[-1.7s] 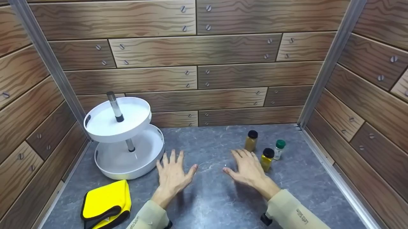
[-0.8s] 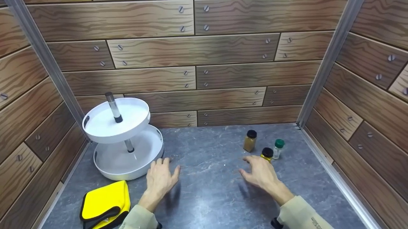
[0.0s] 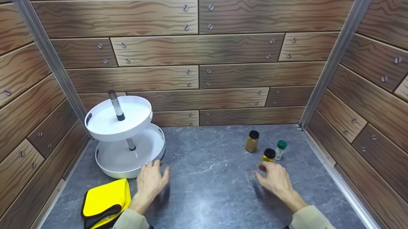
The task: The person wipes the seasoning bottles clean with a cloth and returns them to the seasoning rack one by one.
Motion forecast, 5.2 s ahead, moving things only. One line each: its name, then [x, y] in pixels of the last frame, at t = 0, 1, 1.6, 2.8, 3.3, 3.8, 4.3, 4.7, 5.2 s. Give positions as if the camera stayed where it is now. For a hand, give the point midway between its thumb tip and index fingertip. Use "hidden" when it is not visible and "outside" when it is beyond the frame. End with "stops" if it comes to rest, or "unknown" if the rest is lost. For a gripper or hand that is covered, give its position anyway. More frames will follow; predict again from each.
yellow cloth with black trim: [106, 202] [106, 202] [106, 202] [106, 202] [106, 202] [106, 202] [114, 196] stops
left hand: [172, 167] [156, 176] [145, 180] [108, 187] [103, 195] [104, 196] [104, 193] [104, 188] [112, 179]
right hand: [261, 171] [275, 174] [276, 169] [273, 166] [272, 165] [270, 163] stops

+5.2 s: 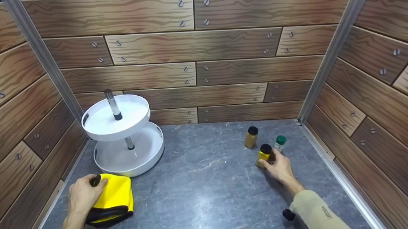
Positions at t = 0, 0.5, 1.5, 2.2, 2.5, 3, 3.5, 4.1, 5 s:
yellow cloth with black trim: [113, 198] [119, 191] [145, 181] [164, 175] [170, 174] [182, 172] [191, 172] [197, 178] [203, 170]
yellow seasoning bottle with black cap: [263, 155] [262, 156] [252, 157] [238, 161] [233, 163] [227, 166] [220, 170] [212, 171] [217, 170]
left hand: [111, 179] [119, 173] [146, 164] [167, 160] [174, 159] [186, 158] [194, 159] [205, 162] [210, 167]
right hand: [268, 158] [267, 158] [257, 160] [242, 163] [237, 166] [232, 169] [223, 173] [217, 175] [219, 173]

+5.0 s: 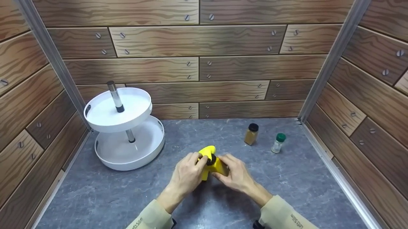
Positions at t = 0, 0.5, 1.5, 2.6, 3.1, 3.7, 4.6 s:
yellow cloth with black trim: [205, 162] [206, 163] [207, 154] [206, 165] [206, 164] [204, 172] [205, 168]
right hand: [219, 168] [220, 167] [219, 170] [218, 171] [221, 168] [222, 167] [224, 159]

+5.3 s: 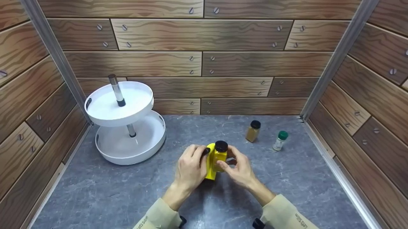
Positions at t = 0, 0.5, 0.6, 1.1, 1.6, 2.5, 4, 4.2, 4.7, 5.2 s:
yellow cloth with black trim: [210, 163] [214, 158] [214, 158] [214, 163] [213, 156] [214, 168] [213, 171] [211, 170] [205, 165] [203, 166]
yellow seasoning bottle with black cap: [220, 155] [222, 153] [224, 151] [222, 153] [221, 154] [224, 149] [226, 146] [226, 146] [229, 150] [228, 160]
left hand: [213, 152] [220, 157] [220, 160] [220, 156] [219, 155] [219, 158] [216, 162] [212, 159] [203, 154] [201, 155]
right hand: [224, 156] [226, 154] [228, 153] [226, 155] [225, 155] [228, 150] [231, 146] [232, 147] [234, 151] [232, 161]

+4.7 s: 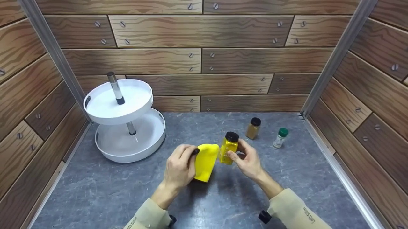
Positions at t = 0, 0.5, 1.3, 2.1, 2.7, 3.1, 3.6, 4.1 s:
yellow seasoning bottle with black cap: [229, 148] [228, 157] [228, 170] [227, 171] [227, 171] [224, 172] [223, 170] [226, 164]
right hand: [234, 149] [232, 158] [232, 170] [232, 171] [233, 171] [231, 172] [229, 171] [231, 165]

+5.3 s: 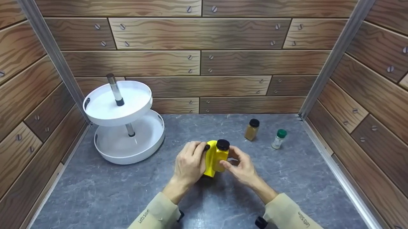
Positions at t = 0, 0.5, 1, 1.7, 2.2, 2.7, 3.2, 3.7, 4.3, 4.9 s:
yellow cloth with black trim: [210, 160] [212, 158] [213, 167] [212, 162] [213, 161] [212, 169] [212, 168] [211, 163] [210, 168] [209, 171]
yellow seasoning bottle with black cap: [221, 155] [221, 153] [225, 148] [221, 152] [222, 150] [226, 145] [222, 153] [220, 154] [223, 144] [225, 143]
left hand: [212, 149] [219, 155] [220, 162] [218, 151] [220, 155] [221, 163] [220, 154] [219, 153] [218, 164] [211, 158]
right hand: [226, 157] [227, 155] [231, 150] [226, 153] [228, 152] [233, 146] [228, 154] [226, 155] [229, 146] [232, 145]

